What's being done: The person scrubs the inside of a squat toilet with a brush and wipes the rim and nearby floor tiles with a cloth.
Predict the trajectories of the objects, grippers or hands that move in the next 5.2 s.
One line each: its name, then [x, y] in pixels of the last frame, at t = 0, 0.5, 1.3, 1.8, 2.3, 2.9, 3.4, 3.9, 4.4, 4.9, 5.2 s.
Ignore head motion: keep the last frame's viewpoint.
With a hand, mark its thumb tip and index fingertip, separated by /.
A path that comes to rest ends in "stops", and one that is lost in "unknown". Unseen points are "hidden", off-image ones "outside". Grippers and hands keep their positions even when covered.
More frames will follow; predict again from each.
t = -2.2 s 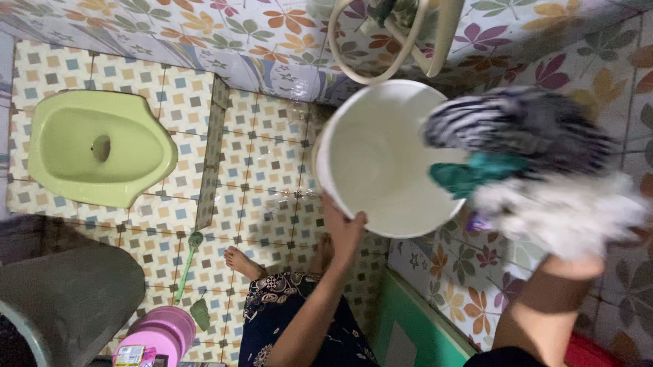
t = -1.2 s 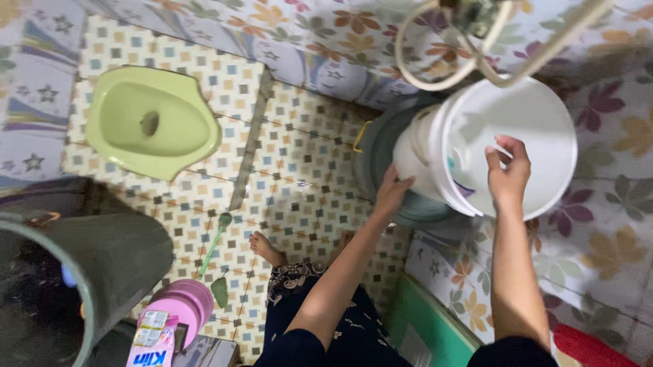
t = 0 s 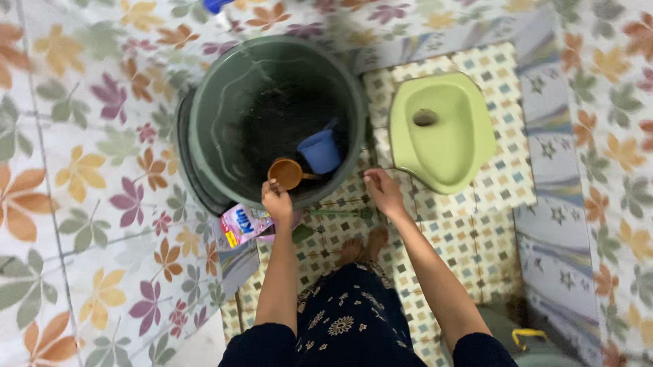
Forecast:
blue plastic water dipper: [320, 151] [316, 154] [311, 132] [306, 136] [303, 127] [308, 84] [300, 154] [273, 148] [341, 59] [282, 153] [283, 154]
left hand: [277, 186]/[274, 180] [276, 184]/[269, 179] [270, 183]/[266, 180] [268, 185]/[265, 183] [259, 203]/[255, 201] [251, 218]/[248, 219] [251, 224]/[247, 225] [251, 221]/[248, 222] [245, 221]/[241, 222] [240, 219]/[237, 219] [242, 216]/[238, 215]
right hand: [365, 179]/[367, 176] [324, 139]/[328, 135] [317, 124]/[317, 118] [314, 141]/[315, 130] [327, 138]/[328, 142] [348, 102]/[334, 115] [305, 173]/[287, 161] [290, 159]/[290, 144] [360, 105]/[342, 104] [281, 166]/[281, 153] [298, 173]/[295, 163]

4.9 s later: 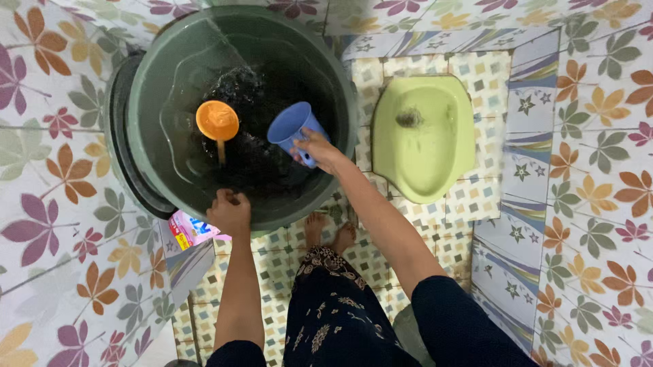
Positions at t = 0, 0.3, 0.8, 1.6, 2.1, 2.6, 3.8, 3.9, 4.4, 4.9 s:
blue plastic water dipper: [295, 128] [297, 130] [291, 112] stops
green toilet brush: hidden hidden hidden [274, 195] [290, 199] [363, 185] [420, 122] [407, 117] [420, 123] [432, 124]
left hand: [236, 196]/[231, 195] [238, 192]/[234, 190] [235, 173]/[229, 173] [239, 169]/[228, 168] [227, 145]/[212, 139] [334, 141]/[322, 129] [340, 139]/[330, 136] stops
right hand: [295, 142]/[297, 126] [315, 154]/[312, 141] [345, 178]/[344, 175] [288, 198]/[287, 196] [295, 200]/[293, 200] [365, 193]/[362, 177] [423, 124]/[418, 115] [411, 122]/[407, 113] [419, 125]/[418, 118] [429, 126]/[428, 118]

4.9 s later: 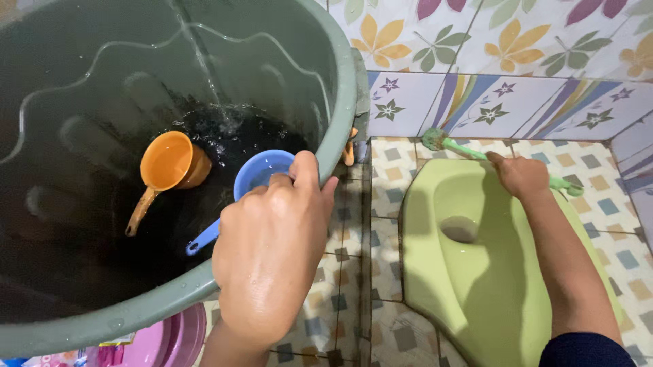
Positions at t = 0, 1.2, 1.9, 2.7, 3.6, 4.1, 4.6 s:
green toilet brush: [498, 162] [434, 186] [421, 174] [472, 249] [447, 209] [440, 203] [440, 221]
left hand: [335, 184]/[298, 190] [337, 162]/[302, 161] [339, 161]/[305, 157] [337, 147]/[301, 147] [346, 156]/[307, 153] [344, 156]/[304, 154] [346, 153]/[312, 153]
right hand: [493, 165]/[485, 156] [436, 192]/[432, 187] [426, 179]/[426, 175] [487, 262]/[479, 244] [458, 224]/[454, 206] [449, 216]/[445, 199] [447, 227]/[443, 214]

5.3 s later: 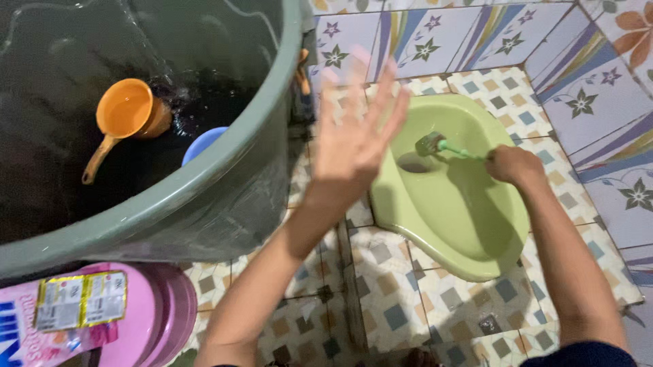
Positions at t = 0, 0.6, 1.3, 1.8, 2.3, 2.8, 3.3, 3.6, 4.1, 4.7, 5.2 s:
green toilet brush: [474, 156] [438, 151] [440, 139] [449, 143] [462, 149] [459, 150] [469, 154] [451, 166] [452, 159] [444, 154] [460, 211]
left hand: [366, 127]/[401, 87] [397, 186]/[380, 161] [394, 178]/[378, 159] stops
right hand: [488, 165]/[488, 160] [447, 145]/[446, 141] [448, 136]/[447, 129] [459, 139]/[460, 134] [472, 147]/[475, 143] [466, 154]/[465, 153] [477, 153]/[481, 152] [461, 170]/[463, 164] [460, 159]/[460, 156] [450, 153]/[450, 150] [466, 221]/[466, 216]

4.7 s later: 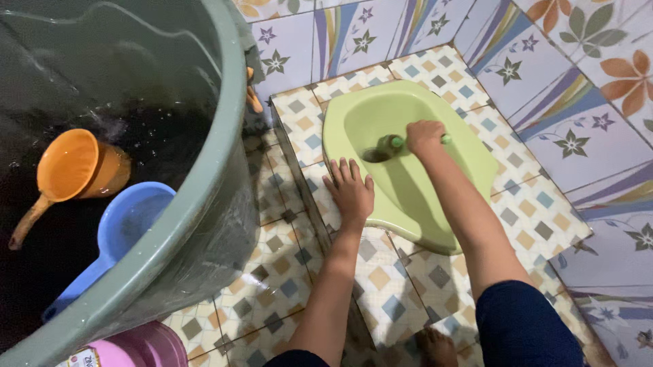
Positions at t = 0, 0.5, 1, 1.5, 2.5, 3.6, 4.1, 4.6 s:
green toilet brush: [412, 142] [436, 194] [444, 193] [435, 178] [390, 163] [385, 161] [385, 161] [393, 162]
right hand: [417, 139]/[417, 136] [444, 203]/[443, 197] [452, 199]/[459, 204] [445, 182]/[450, 189] [395, 180]/[399, 184] [385, 171]/[390, 182] [392, 172]/[394, 180] [397, 171]/[401, 175]

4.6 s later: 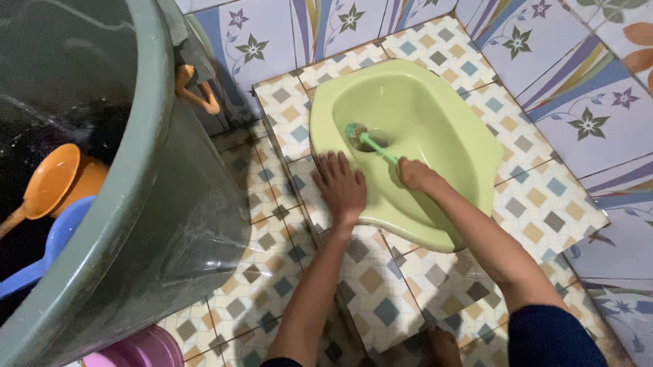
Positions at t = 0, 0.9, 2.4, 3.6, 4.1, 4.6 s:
green toilet brush: [393, 160] [443, 113] [389, 156] [456, 145] [438, 187] [429, 176]
right hand: [398, 170]/[403, 173] [452, 128]/[461, 127] [395, 163]/[402, 171] [474, 159]/[477, 155] [447, 196]/[452, 193] [447, 190]/[448, 184]

